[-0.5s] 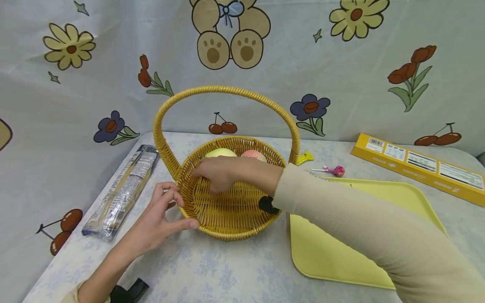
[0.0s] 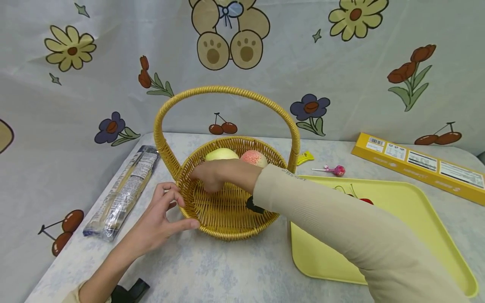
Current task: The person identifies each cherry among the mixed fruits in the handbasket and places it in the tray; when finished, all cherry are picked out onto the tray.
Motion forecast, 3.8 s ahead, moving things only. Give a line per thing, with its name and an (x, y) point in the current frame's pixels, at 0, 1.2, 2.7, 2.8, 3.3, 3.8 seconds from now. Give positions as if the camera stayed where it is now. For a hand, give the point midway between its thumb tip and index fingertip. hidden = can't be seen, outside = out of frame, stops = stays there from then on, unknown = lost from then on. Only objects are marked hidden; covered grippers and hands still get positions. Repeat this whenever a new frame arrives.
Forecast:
red cherry: hidden (208, 186) (326, 203) (335, 205) (357, 214) (360, 217)
right hand: (202, 183) (210, 191) (324, 208) (332, 210) (356, 219) (359, 221)

